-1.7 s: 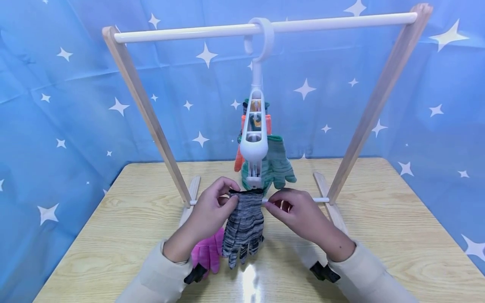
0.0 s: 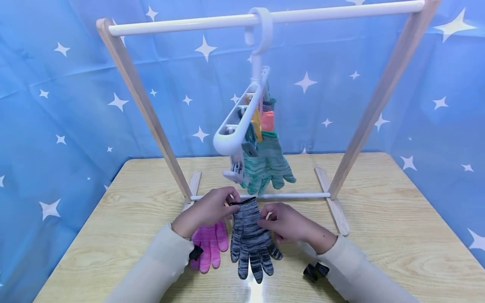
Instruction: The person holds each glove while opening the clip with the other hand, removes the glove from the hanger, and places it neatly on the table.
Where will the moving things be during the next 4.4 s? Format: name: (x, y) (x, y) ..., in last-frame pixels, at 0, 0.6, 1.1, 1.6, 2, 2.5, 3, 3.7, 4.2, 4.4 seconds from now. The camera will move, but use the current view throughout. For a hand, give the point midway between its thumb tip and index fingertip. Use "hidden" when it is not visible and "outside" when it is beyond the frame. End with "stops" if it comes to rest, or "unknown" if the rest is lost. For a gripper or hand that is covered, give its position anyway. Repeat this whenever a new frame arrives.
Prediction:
green knit glove: (266, 163) (266, 163) (266, 163) (266, 163) (266, 163) (266, 163) (266, 163) (266, 163) (266, 163) (244, 159)
left hand: (245, 207) (247, 208) (249, 210) (248, 212) (246, 211) (241, 198) (230, 173) (229, 145) (234, 137) (235, 138)
right hand: (265, 225) (269, 227) (269, 231) (266, 234) (265, 233) (272, 223) (287, 206) (290, 154) (274, 135) (272, 133)

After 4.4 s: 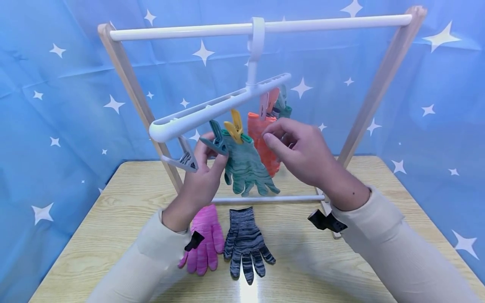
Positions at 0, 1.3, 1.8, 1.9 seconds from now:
green knit glove: (246, 165) (252, 174) (253, 177) (253, 178)
left hand: (233, 142) (241, 146) (244, 147) (245, 148)
right hand: (270, 138) (247, 128) (245, 133) (245, 133)

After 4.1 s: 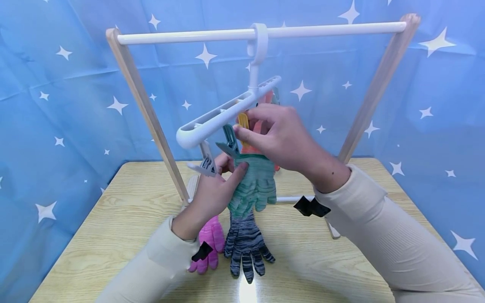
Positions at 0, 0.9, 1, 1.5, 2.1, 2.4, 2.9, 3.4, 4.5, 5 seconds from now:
green knit glove: (252, 183) (254, 188) (254, 188) (254, 189) (256, 190) (258, 191) (260, 193) (264, 198) (277, 213) (284, 221)
left hand: (248, 168) (253, 173) (255, 171) (251, 173) (256, 175) (259, 175) (263, 177) (265, 179) (277, 188) (282, 193)
right hand: (246, 134) (249, 137) (253, 138) (267, 153) (273, 176) (275, 188) (281, 202) (291, 211) (305, 222) (310, 228)

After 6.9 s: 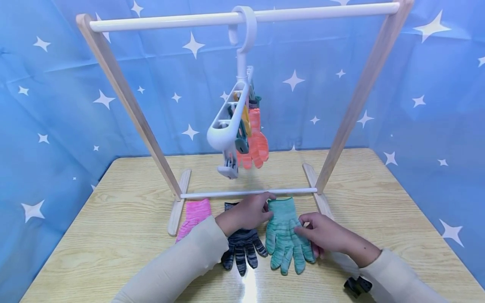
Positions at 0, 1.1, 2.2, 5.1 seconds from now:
left hand: (282, 207) (281, 212) (266, 176) (235, 127)
right hand: (305, 234) (305, 239) (305, 230) (252, 99)

